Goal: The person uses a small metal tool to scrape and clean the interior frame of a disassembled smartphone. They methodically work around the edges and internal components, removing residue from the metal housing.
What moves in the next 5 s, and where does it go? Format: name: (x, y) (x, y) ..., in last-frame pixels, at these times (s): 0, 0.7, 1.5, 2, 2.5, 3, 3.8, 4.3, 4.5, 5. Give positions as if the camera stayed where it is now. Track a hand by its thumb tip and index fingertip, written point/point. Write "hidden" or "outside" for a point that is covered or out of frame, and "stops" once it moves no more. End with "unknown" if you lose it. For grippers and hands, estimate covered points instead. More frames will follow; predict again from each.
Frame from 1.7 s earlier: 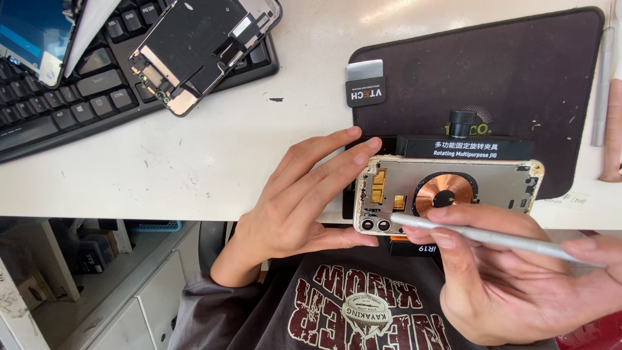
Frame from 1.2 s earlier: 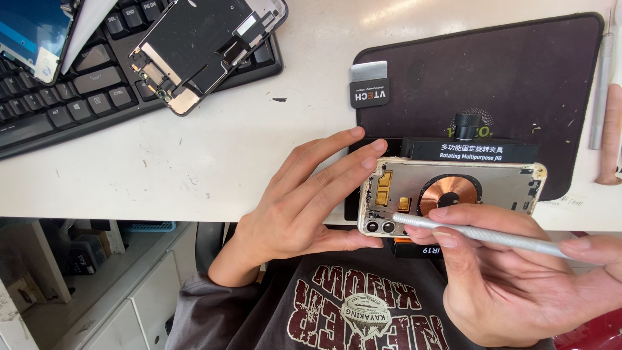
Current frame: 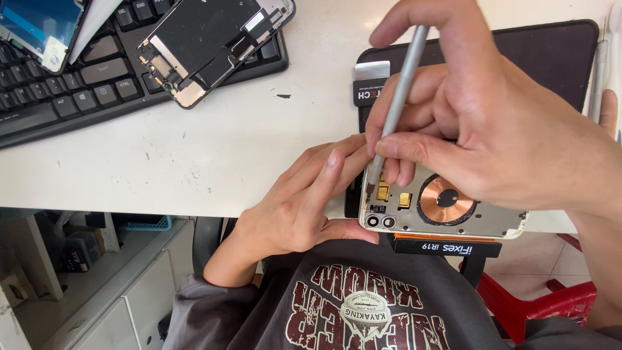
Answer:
silver metal craft knife: (397, 107) (404, 102) (405, 108) (420, 93) (496, 134) (495, 131) (458, 104) (437, 92) (428, 92) (411, 89)
left hand: (377, 246)/(331, 146) (380, 246)/(347, 144) (378, 248)/(355, 149) (380, 241)/(364, 152) (390, 236)/(373, 185) (383, 237)/(349, 193) (386, 237)/(362, 158) (387, 234)/(362, 156) (388, 235)/(363, 158) (384, 238)/(363, 160)
right hand: (391, 143)/(381, 46) (395, 144)/(389, 27) (403, 145)/(394, 39) (401, 139)/(416, 3) (445, 159)/(560, 49) (441, 157)/(544, 59) (420, 139)/(484, 24) (408, 132)/(444, 13) (404, 134)/(432, 18) (393, 134)/(403, 9)

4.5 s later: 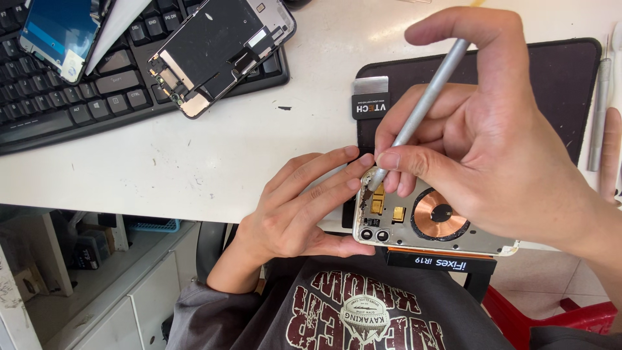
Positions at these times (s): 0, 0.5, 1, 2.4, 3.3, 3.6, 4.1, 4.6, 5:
silver metal craft knife: (416, 117) (398, 115) (391, 119) (395, 127) (397, 116) (395, 125) (401, 126) (411, 136) (505, 271)
left hand: (379, 250)/(353, 176) (375, 253)/(353, 178) (372, 258)/(352, 184) (372, 251)/(357, 179) (370, 252)/(349, 166) (371, 252)/(349, 168) (371, 253)/(349, 168) (370, 251)/(349, 171) (377, 252)/(363, 168)
right hand: (394, 155)/(419, 48) (382, 155)/(389, 41) (372, 153)/(373, 36) (374, 159)/(385, 49) (378, 150)/(390, 41) (378, 157)/(389, 51) (386, 160)/(405, 52) (391, 173)/(425, 67) (509, 260)/(533, 250)

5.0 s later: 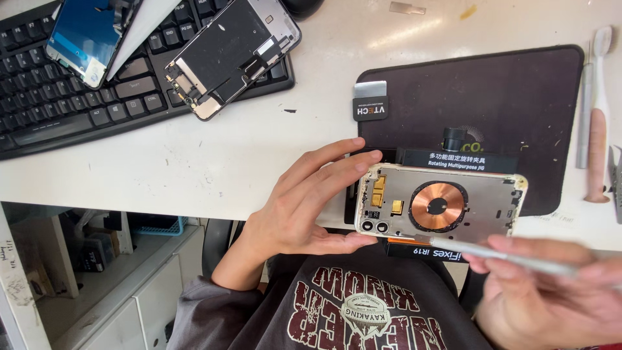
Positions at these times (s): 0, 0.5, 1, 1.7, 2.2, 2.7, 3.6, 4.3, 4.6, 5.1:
silver metal craft knife: (501, 257) (420, 270) (416, 270) (424, 262) (429, 255) (419, 261) (420, 261) (416, 267) (408, 267) (418, 262)
right hand: (504, 247)/(526, 236) (420, 281)/(426, 259) (412, 284)/(416, 265) (413, 274)/(417, 257) (429, 260)/(431, 251) (416, 275)/(412, 256) (420, 276)/(415, 254) (413, 280)/(410, 259) (401, 274)/(404, 254) (426, 274)/(414, 252)

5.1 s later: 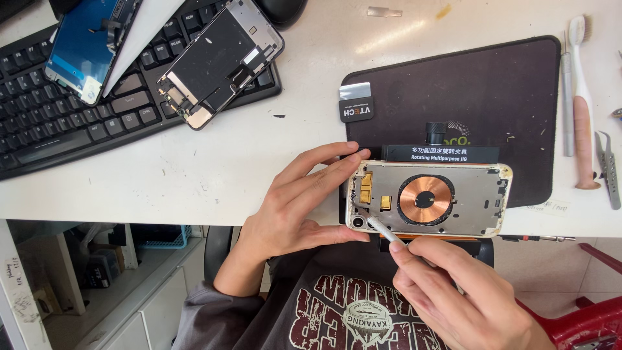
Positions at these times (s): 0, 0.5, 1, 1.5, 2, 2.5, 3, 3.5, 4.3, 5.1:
right hand: (420, 265)/(405, 243) (410, 258)/(399, 237) (407, 273)/(403, 248) (402, 274)/(405, 243) (407, 256)/(400, 240) (409, 258)/(400, 242) (394, 261)/(394, 242) (402, 254)/(402, 236) (393, 262)/(393, 248) (396, 257)/(392, 242)

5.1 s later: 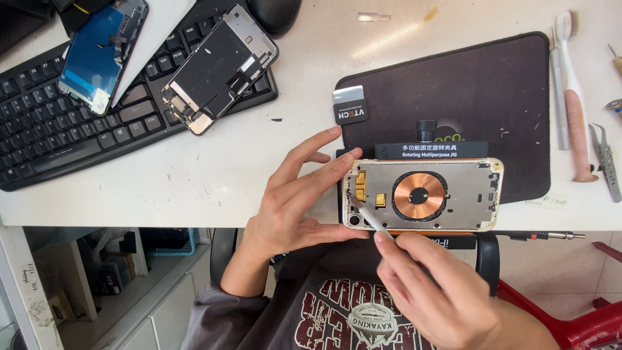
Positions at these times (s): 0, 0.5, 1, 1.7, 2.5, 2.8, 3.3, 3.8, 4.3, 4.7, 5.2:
silver metal craft knife: (396, 246) (398, 254) (396, 252) (412, 257) (416, 256) (413, 252) (411, 249) (402, 251) (403, 251) (402, 250) (409, 244)
left hand: (367, 236)/(352, 153) (363, 237)/(349, 155) (364, 233)/(349, 155) (366, 232)/(349, 176) (325, 265)/(315, 207) (343, 261)/(326, 206) (347, 226)/(322, 181) (367, 244)/(349, 155) stops
right hand: (394, 252)/(388, 237) (390, 268)/(389, 248) (383, 266)/(385, 243) (409, 278)/(404, 249) (411, 267)/(409, 247) (410, 258)/(407, 240) (413, 261)/(407, 238) (399, 266)/(392, 242) (397, 268)/(393, 241) (399, 265)/(394, 240) (405, 254)/(401, 230)

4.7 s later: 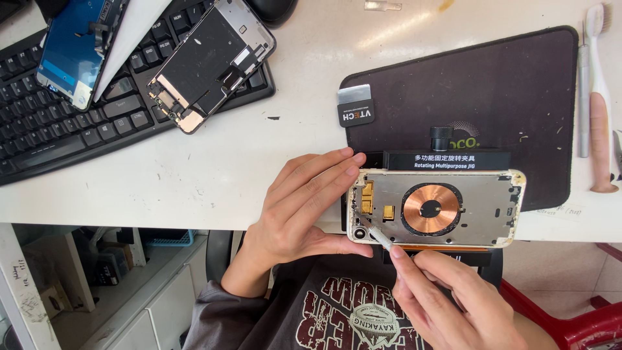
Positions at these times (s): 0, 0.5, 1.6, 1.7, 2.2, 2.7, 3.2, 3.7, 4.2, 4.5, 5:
right hand: (405, 276)/(401, 251) (413, 268)/(410, 244) (406, 270)/(401, 248) (406, 270)/(401, 249) (405, 271)/(402, 250) (409, 271)/(404, 249) (404, 273)/(398, 252) (391, 283)/(393, 254) (399, 279)/(396, 255) stops

